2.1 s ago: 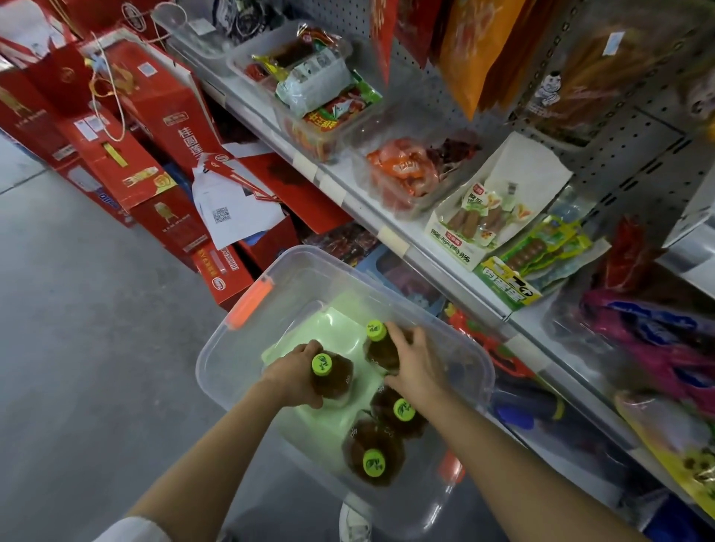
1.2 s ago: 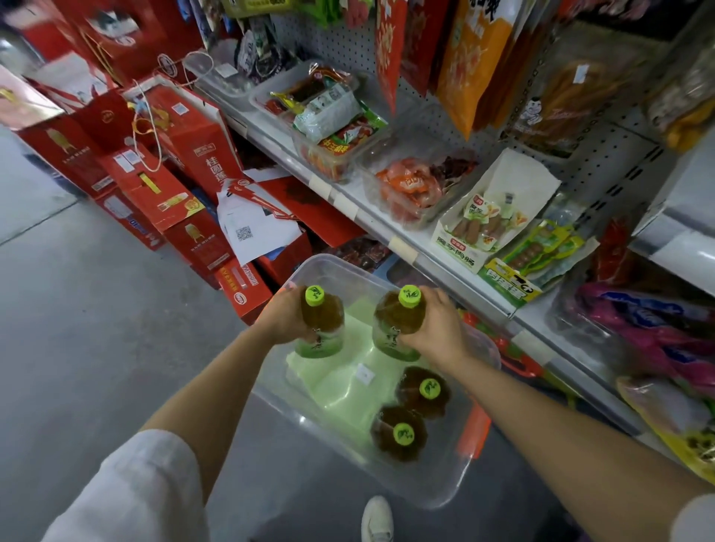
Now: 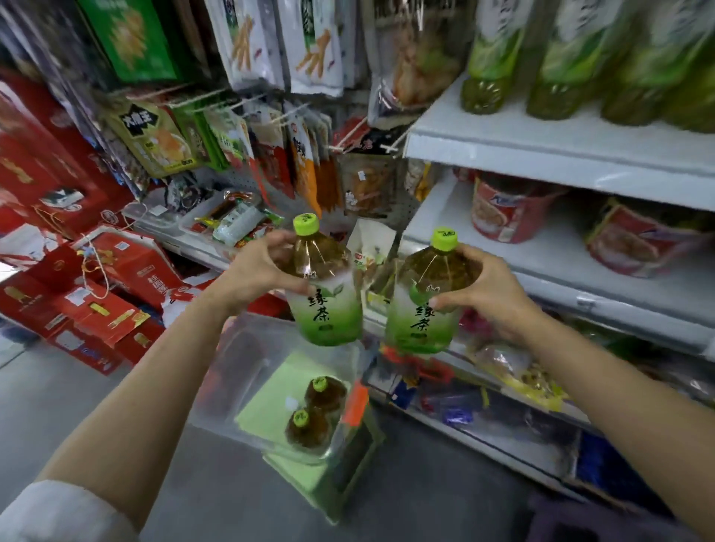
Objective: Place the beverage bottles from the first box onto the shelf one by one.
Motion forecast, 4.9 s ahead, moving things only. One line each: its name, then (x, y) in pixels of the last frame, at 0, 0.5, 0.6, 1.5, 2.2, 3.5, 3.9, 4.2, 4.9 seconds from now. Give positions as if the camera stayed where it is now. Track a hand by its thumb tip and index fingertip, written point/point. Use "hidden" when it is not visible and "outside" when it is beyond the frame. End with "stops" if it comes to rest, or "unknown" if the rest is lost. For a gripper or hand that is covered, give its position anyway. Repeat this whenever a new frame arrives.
large green tea bottle: (322, 286) outside outside outside outside outside outside outside outside
large green tea bottle: (428, 296) outside outside outside outside outside outside outside outside
left hand: (316, 297)/(310, 247) outside outside outside outside outside outside outside outside
right hand: (428, 308)/(437, 256) outside outside outside outside outside outside outside outside

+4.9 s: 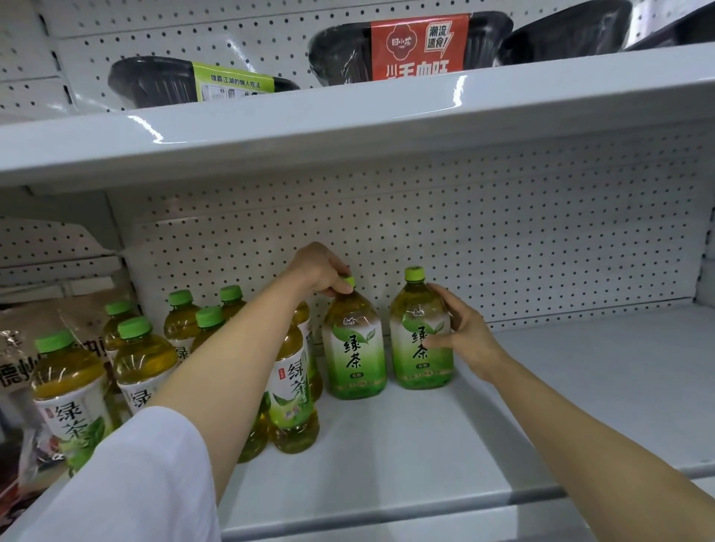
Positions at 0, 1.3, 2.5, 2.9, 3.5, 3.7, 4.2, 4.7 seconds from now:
left hand: (350, 293)/(349, 275) (315, 300)/(291, 240) outside outside outside outside outside outside
right hand: (424, 352)/(425, 290) (414, 298)/(428, 244) outside outside outside outside outside outside

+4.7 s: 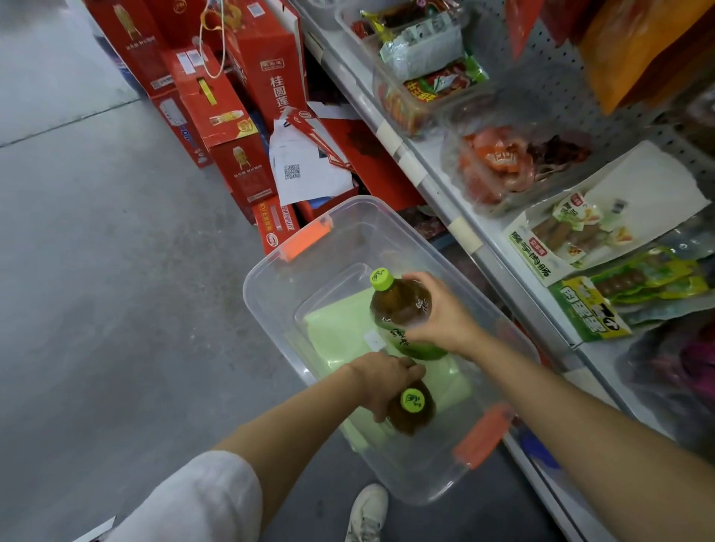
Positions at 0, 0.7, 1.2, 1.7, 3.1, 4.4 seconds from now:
large green tea bottle: (410, 407) (451, 247) hidden hidden hidden hidden
large green tea bottle: (407, 316) (684, 258) hidden hidden hidden hidden
left hand: (375, 414)/(414, 367) (450, 275)/(443, 195) unknown
right hand: (403, 336)/(401, 280) (668, 310)/outside unknown

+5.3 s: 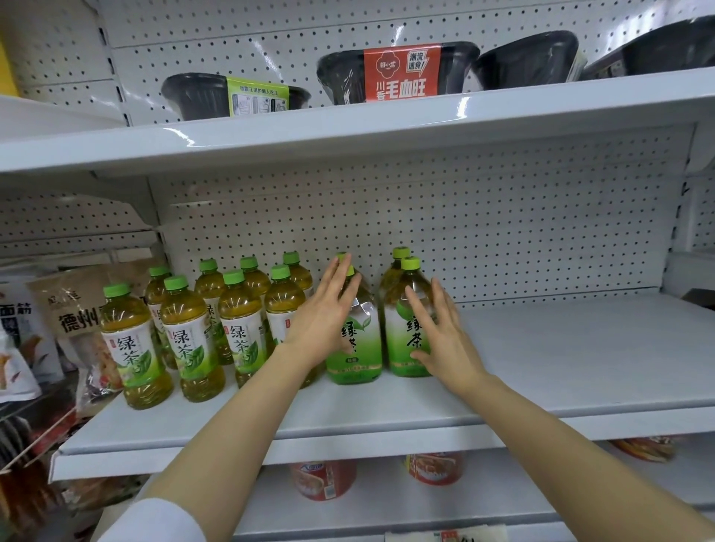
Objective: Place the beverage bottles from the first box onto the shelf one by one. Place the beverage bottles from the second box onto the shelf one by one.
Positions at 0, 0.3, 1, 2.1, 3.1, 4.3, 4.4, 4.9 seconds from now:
large green tea bottle: (411, 324) (412, 323) (411, 323) (413, 310) stops
left hand: (353, 345)/(358, 267) (352, 346)/(359, 267) (355, 348)/(359, 268) (357, 348)/(339, 286) outside outside outside outside
right hand: (412, 350)/(412, 286) (416, 349)/(414, 285) (417, 346)/(413, 284) (436, 346)/(443, 292) outside outside outside outside

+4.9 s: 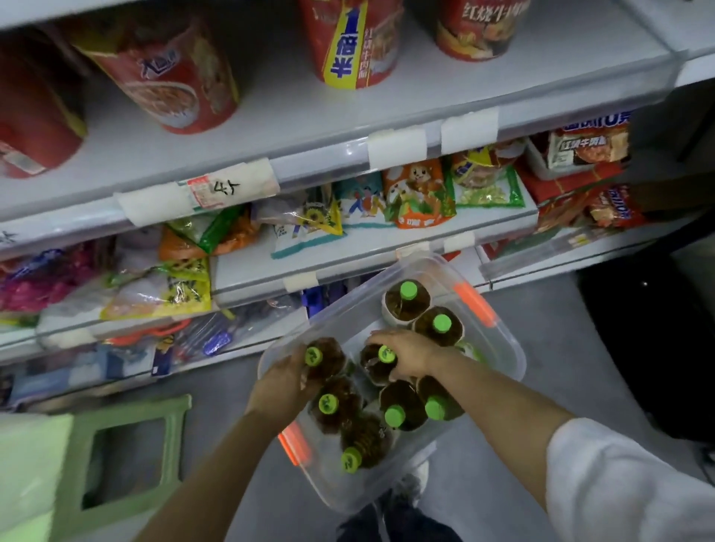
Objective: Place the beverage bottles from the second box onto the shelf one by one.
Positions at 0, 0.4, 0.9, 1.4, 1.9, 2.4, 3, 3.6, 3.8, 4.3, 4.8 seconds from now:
large green tea bottle: (322, 360) (324, 359) (324, 356) (318, 337) (318, 338) (298, 318) (258, 265) outside hidden outside outside
large green tea bottle: (380, 362) (377, 360) (373, 341) (370, 343) (379, 324) (379, 311) (399, 271) outside hidden hidden outside
left hand: (320, 379)/(308, 341) (323, 372)/(303, 344) (331, 354)/(307, 349) (321, 337)/(303, 323) (320, 340)/(305, 326) (295, 299)/(280, 279) (221, 196)/(200, 138) unknown
right hand: (393, 375)/(366, 336) (391, 375)/(363, 339) (381, 359)/(367, 319) (370, 355)/(368, 316) (381, 337)/(380, 295) (373, 313)/(381, 270) (387, 255)/(386, 184) unknown

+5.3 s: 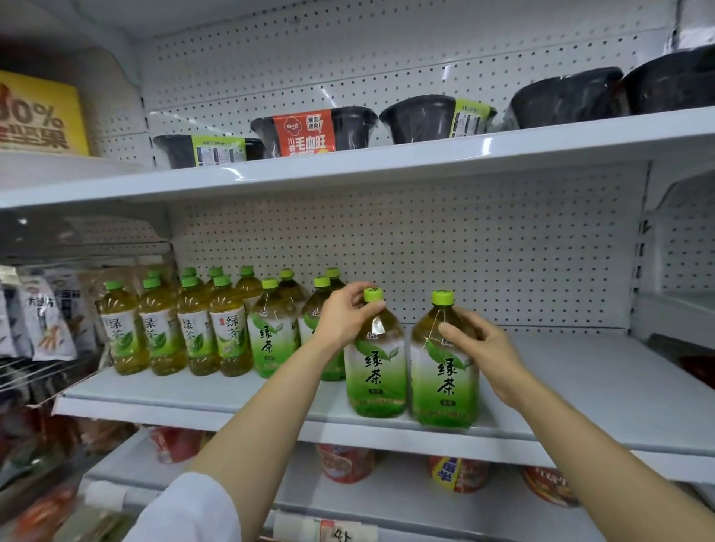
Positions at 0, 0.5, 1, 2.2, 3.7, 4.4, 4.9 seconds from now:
large green tea bottle: (375, 358) (372, 333) (377, 312) (382, 314) stops
large green tea bottle: (444, 364) (437, 354) (431, 321) (436, 315) stops
left hand: (386, 306)/(377, 287) (385, 284)/(381, 270) (388, 271)/(385, 257) (390, 278)/(386, 264) (390, 281)/(385, 264) (385, 278)/(376, 245) (369, 313)/(352, 269)
right hand: (439, 331)/(443, 305) (442, 363)/(449, 311) (431, 323)/(446, 284) (437, 317)/(448, 285) (434, 316)/(446, 282) (429, 289)/(451, 261) (425, 310)/(437, 270)

